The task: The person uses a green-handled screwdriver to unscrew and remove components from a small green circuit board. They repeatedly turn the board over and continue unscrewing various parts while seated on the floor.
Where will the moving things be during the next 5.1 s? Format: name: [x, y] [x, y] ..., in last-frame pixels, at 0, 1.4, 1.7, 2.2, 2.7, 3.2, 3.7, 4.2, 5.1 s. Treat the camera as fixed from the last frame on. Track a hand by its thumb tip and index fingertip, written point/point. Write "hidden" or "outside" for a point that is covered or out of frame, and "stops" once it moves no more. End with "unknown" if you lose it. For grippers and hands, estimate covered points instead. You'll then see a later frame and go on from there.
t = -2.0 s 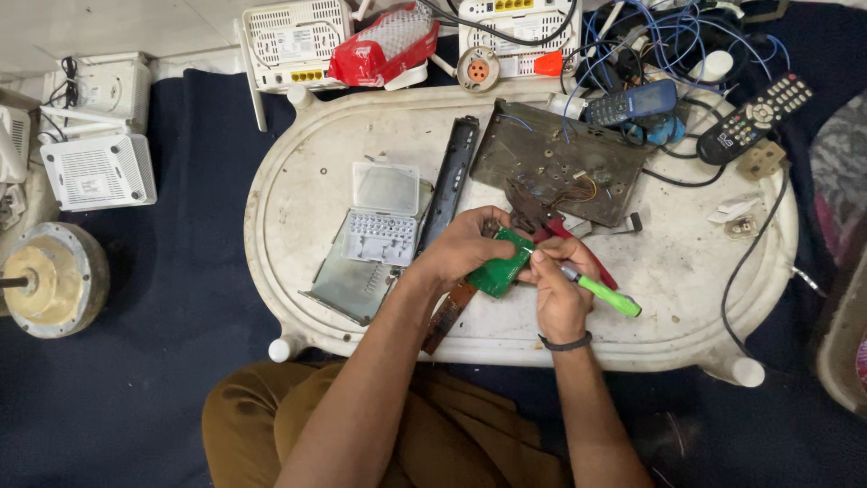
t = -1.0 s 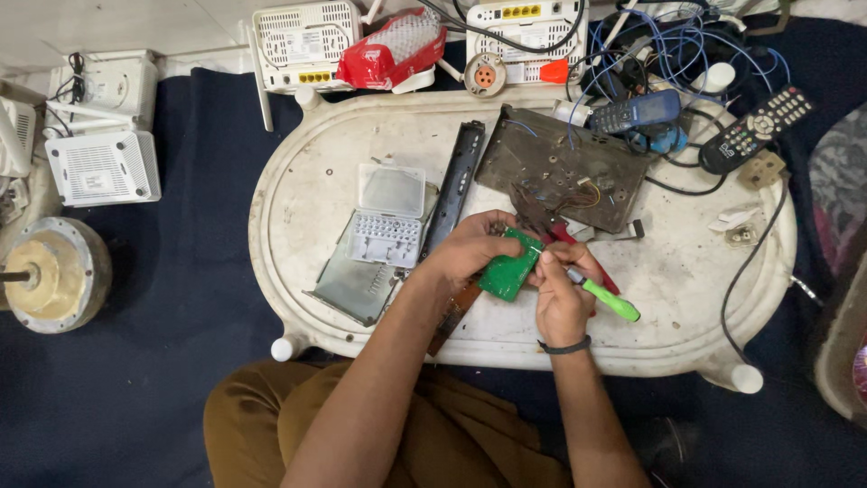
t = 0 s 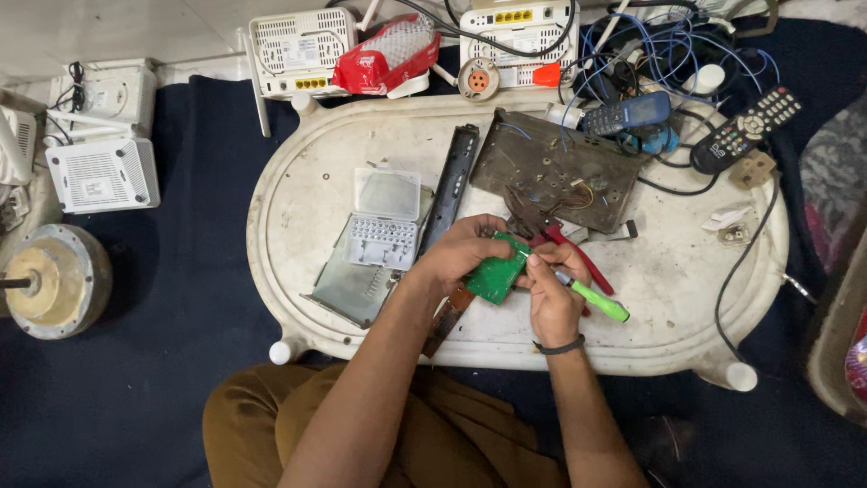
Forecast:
small green circuit board: [497, 268] [497, 268] [494, 269] [486, 272] [480, 276] [484, 254] [487, 261] [497, 259] [514, 261]
green-handled screwdriver: [581, 289] [579, 291] [574, 291] [577, 284] [569, 275] [573, 289] [564, 292] [566, 293] [575, 293]
left hand: [509, 253]/[511, 233] [509, 251]/[511, 234] [508, 252]/[509, 236] [502, 258]/[505, 240] [494, 261]/[495, 242] [491, 237]/[491, 218] [499, 247]/[500, 228] [505, 246]/[501, 230] [524, 245]/[518, 228]
right hand: [537, 256]/[545, 258] [535, 258]/[542, 259] [531, 260]/[537, 262] [526, 264]/[540, 266] [521, 265]/[532, 266] [529, 256]/[540, 254] [518, 259]/[527, 259] [521, 256]/[532, 258] [538, 257]/[549, 261]

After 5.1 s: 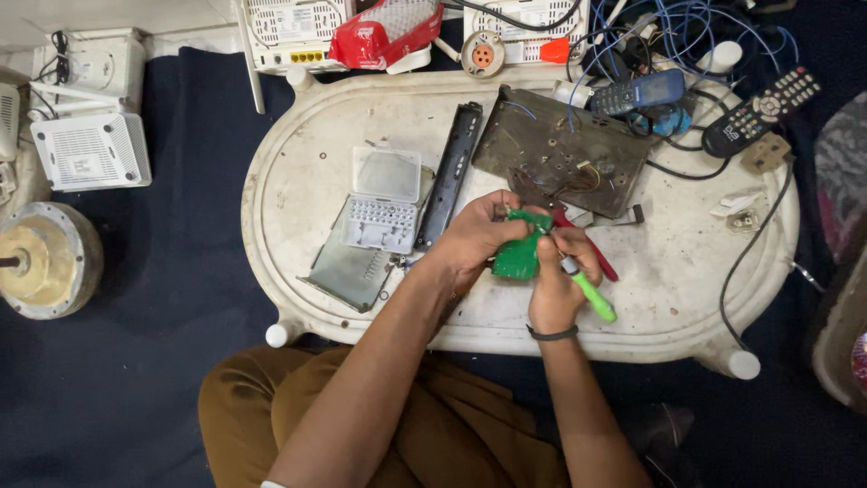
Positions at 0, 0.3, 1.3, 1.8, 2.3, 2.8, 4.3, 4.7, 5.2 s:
small green circuit board: [519, 245] [518, 241] [518, 221] [522, 225] [507, 232] [505, 230] [503, 239] stops
green-handled screwdriver: [580, 279] [588, 280] [560, 272] [539, 287] [550, 304] [573, 292] [518, 291] stops
left hand: [529, 229]/[523, 212] [524, 229]/[518, 207] [517, 241]/[534, 208] [497, 182]/[514, 177] [504, 189]/[530, 209] [491, 199]/[523, 191] [487, 206]/[514, 180] stops
right hand: [543, 242]/[554, 246] [554, 246]/[569, 246] [544, 238]/[552, 210] [507, 251]/[518, 238] [532, 263]/[528, 236] [547, 253]/[540, 239] [500, 251]/[510, 249] stops

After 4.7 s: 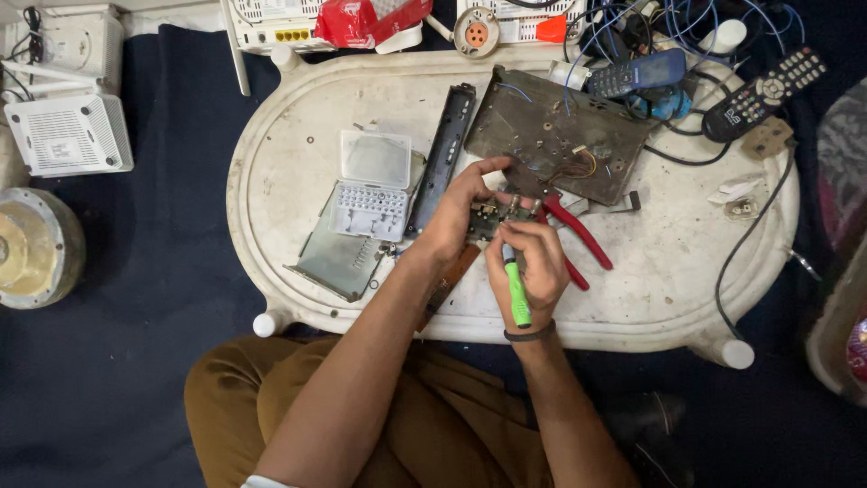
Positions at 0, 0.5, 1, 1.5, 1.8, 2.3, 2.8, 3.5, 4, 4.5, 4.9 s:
right hand: [498, 232]/[509, 232] [500, 231]/[510, 232] [502, 233]/[512, 234] [501, 233]/[511, 235] [502, 231]/[513, 232] [511, 235]/[525, 223] [501, 233]/[515, 232] stops

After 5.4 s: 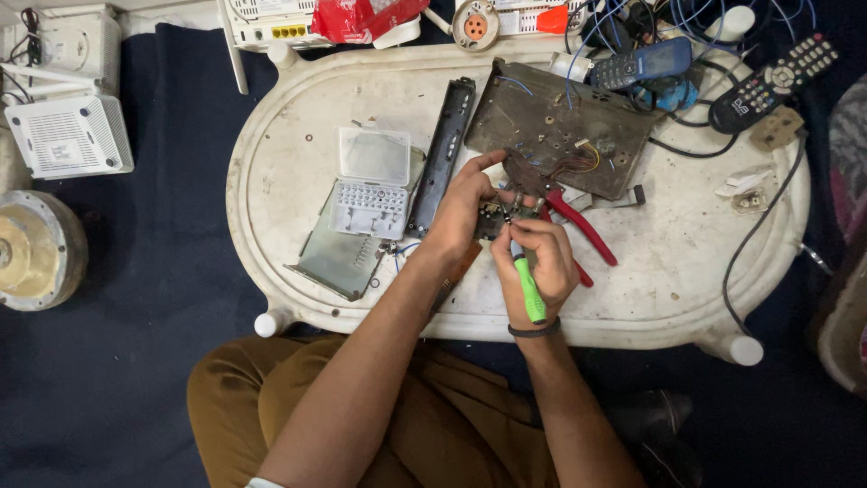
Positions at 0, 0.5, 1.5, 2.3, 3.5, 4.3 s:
left hand: [488, 190]/[506, 156] [487, 190]/[506, 157] [489, 190]/[506, 155] [481, 184]/[501, 155] [486, 186]/[502, 159] [469, 168]/[494, 150]

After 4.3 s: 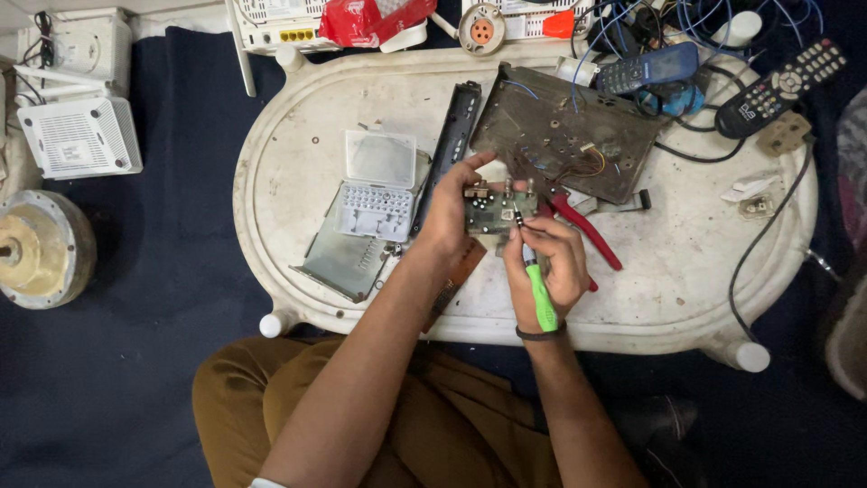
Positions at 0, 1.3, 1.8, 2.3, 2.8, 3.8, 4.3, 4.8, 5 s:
left hand: [473, 170]/[498, 152] [485, 172]/[511, 158] [487, 177]/[512, 159] [487, 178]/[510, 160] stops

